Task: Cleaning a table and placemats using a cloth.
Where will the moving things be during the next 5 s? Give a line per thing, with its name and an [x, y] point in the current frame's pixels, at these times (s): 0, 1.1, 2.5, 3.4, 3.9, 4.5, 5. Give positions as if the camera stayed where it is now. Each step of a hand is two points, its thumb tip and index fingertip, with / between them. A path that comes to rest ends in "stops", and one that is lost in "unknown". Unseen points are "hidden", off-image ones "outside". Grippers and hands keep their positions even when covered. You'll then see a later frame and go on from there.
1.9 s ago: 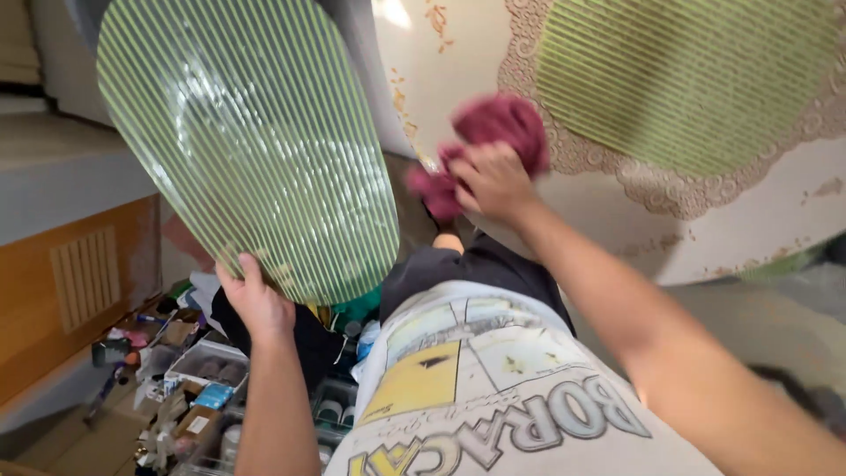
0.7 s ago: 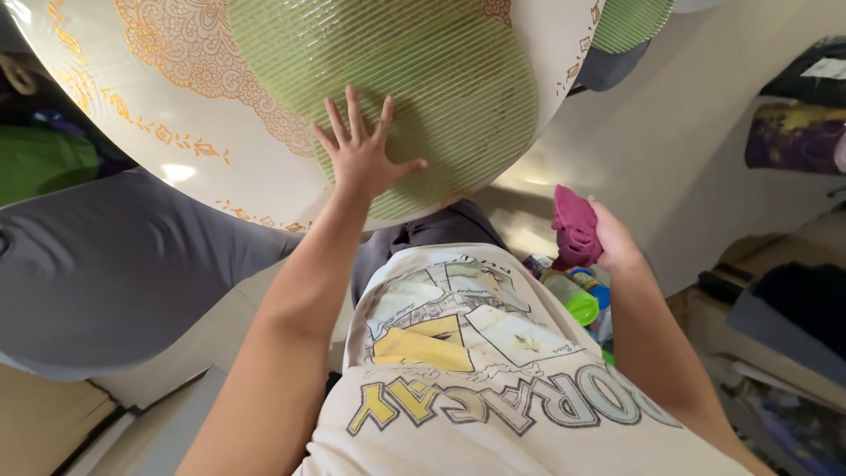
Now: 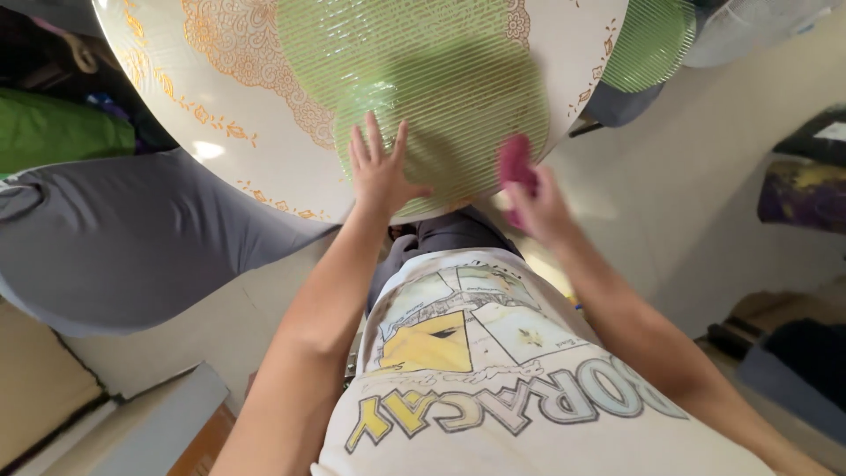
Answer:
maroon cloth: [517, 172] [572, 41] [454, 164] [754, 32] [803, 132] [743, 205] [755, 194]
green striped oval placemat: [648, 40] [648, 40] [648, 40] [648, 40] [648, 40] [656, 1] outside
left hand: [433, 192]/[401, 117] [415, 206]/[363, 134] [411, 204]/[346, 139] [590, 145]/[584, 131] [583, 110]/[573, 121] [561, 77]/[543, 91] [558, 70]/[536, 81]
right hand: [511, 184]/[515, 174] [522, 47]/[534, 48] [443, 192]/[450, 183] outside [842, 120]/[809, 105] [777, 199]/[748, 194] [792, 185]/[760, 178]

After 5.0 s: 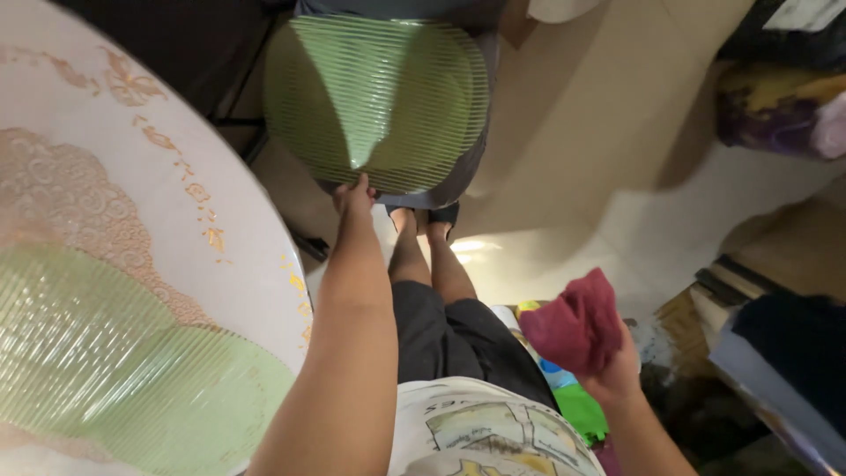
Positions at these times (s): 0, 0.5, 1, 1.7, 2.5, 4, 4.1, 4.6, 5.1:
maroon cloth: [575, 325] [519, 320] [360, 471] [214, 467] outside [150, 436] [129, 472] [103, 453] [97, 455]
green striped oval placemat: [377, 103] [311, 197] outside outside outside outside outside stops
left hand: [364, 170]/[354, 182] [311, 205]/[296, 179] outside outside outside outside/[137, 472] outside/[131, 475] outside outside
right hand: [615, 309]/[585, 294] [566, 300]/[525, 280] [370, 456]/[341, 441] [185, 459]/[183, 448] outside/[170, 475] [163, 449]/[141, 430] outside [95, 454]/[60, 441] [69, 456]/[62, 442]

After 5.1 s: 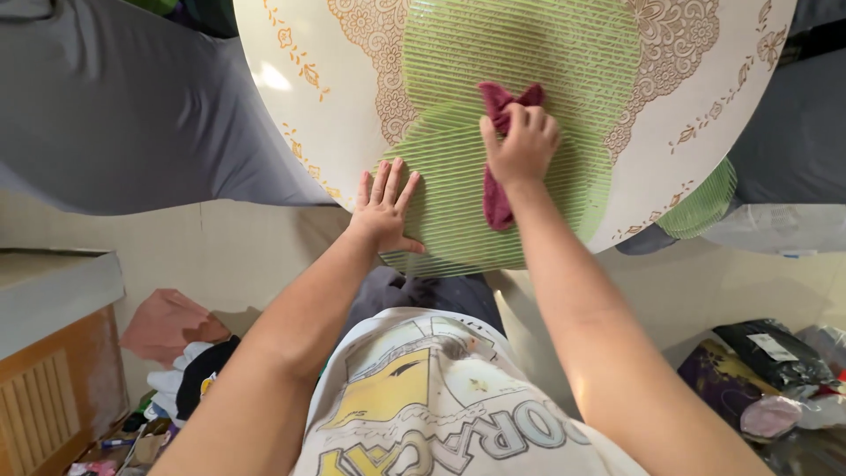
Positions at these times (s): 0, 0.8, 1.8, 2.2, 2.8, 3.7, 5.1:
maroon cloth: [504, 145] [511, 206] [489, 227] [514, 218] [577, 206] [462, 208] [442, 208]
green striped oval placemat: [478, 189] [468, 214] [448, 269] [441, 266] [440, 232] [443, 238] [430, 237]
left hand: [422, 258]/[413, 176] [430, 210]/[407, 141] [418, 230]/[443, 216] [408, 228]/[431, 216] [394, 194]/[402, 177] [425, 206]/[437, 202] [416, 203]/[429, 201]
right hand: [488, 127]/[500, 116] [568, 177]/[523, 168] [489, 218]/[476, 205] [516, 205]/[503, 195] [613, 177]/[601, 166] [464, 201]/[456, 190] [450, 202]/[444, 181]

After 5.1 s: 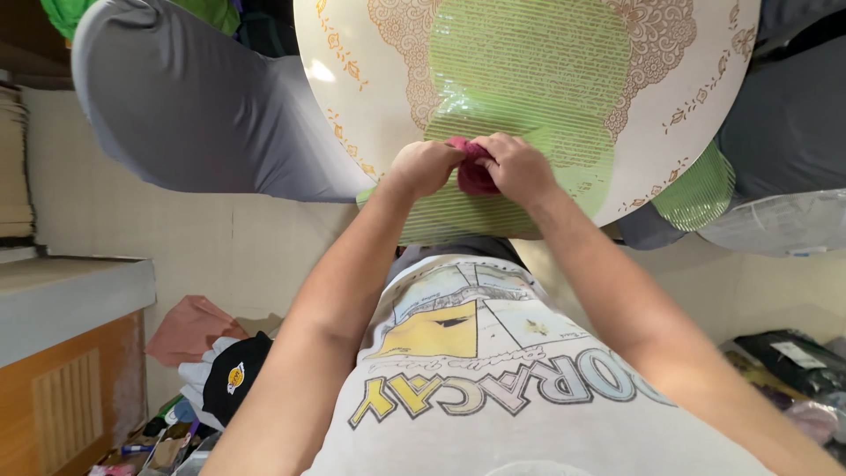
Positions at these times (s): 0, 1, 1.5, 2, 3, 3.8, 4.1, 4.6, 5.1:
maroon cloth: [475, 167] [616, 150] [486, 200] [526, 149] [550, 127] [469, 154] [533, 122] [550, 148] [545, 157]
green striped oval placemat: [463, 196] [476, 141] [469, 170] stops
left hand: [450, 164]/[461, 165] [428, 131]/[435, 116] [448, 238]/[439, 160] [442, 243]/[444, 171] [439, 247]/[449, 177] [437, 248]/[444, 177] [437, 248]/[447, 175] [439, 244]/[448, 174] [443, 244]/[447, 172]
right hand: [482, 161]/[476, 141] [663, 132]/[649, 117] [463, 203]/[465, 186] [504, 158]/[519, 127] [542, 129]/[536, 102] [473, 165]/[462, 141] [527, 132]/[530, 104] [535, 168]/[540, 142] [529, 174]/[535, 147]

